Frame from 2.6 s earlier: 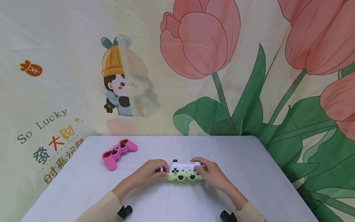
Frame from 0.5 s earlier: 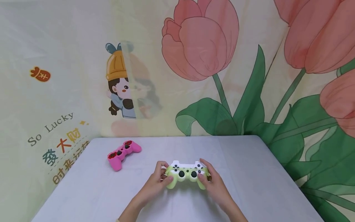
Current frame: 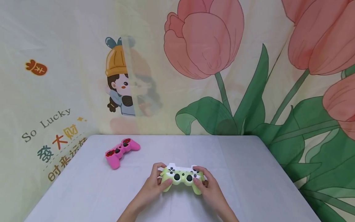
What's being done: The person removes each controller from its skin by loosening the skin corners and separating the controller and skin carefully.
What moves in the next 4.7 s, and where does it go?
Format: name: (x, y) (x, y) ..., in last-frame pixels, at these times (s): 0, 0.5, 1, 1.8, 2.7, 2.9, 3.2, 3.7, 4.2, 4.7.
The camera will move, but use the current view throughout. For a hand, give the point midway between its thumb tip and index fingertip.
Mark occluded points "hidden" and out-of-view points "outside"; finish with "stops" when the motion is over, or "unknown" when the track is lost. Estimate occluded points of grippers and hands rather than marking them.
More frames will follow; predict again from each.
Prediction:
light green silicone controller skin: (183, 178) (182, 179) (183, 180) (184, 180) (184, 181) (184, 182) (184, 181) (183, 180) (183, 179) (172, 179)
right hand: (191, 174) (189, 177) (190, 178) (192, 180) (192, 183) (192, 187) (192, 186) (191, 184) (185, 178) (180, 179)

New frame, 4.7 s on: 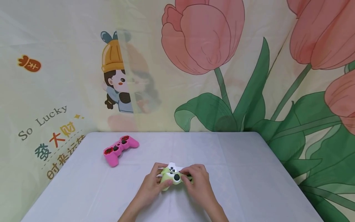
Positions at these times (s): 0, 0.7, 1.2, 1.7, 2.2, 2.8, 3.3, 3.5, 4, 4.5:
light green silicone controller skin: (171, 177) (171, 177) (170, 177) (173, 179) (170, 178) (173, 179) (182, 179) (183, 180) (183, 180) (182, 176)
right hand: (179, 176) (180, 178) (180, 180) (180, 184) (181, 188) (180, 183) (187, 173) (191, 175) (193, 178) (194, 175)

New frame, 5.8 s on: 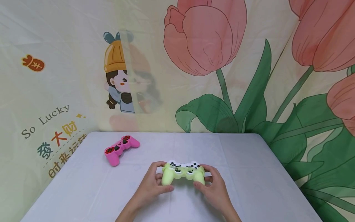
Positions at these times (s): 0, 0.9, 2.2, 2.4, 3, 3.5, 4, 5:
light green silicone controller skin: (183, 173) (182, 175) (182, 177) (182, 177) (182, 174) (183, 178) stops
left hand: (168, 176) (166, 180) (166, 180) (166, 181) (167, 179) (167, 182) (167, 184) (168, 187)
right hand: (196, 175) (195, 181) (197, 183) (196, 181) (195, 177) (197, 182) (197, 184) (192, 185)

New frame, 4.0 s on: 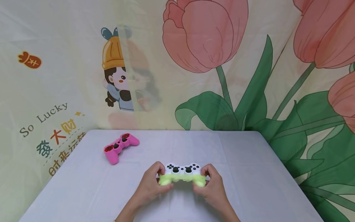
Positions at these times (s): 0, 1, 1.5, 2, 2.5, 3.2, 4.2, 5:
right hand: (197, 183) (192, 183) (193, 186) (193, 189) (193, 182) stops

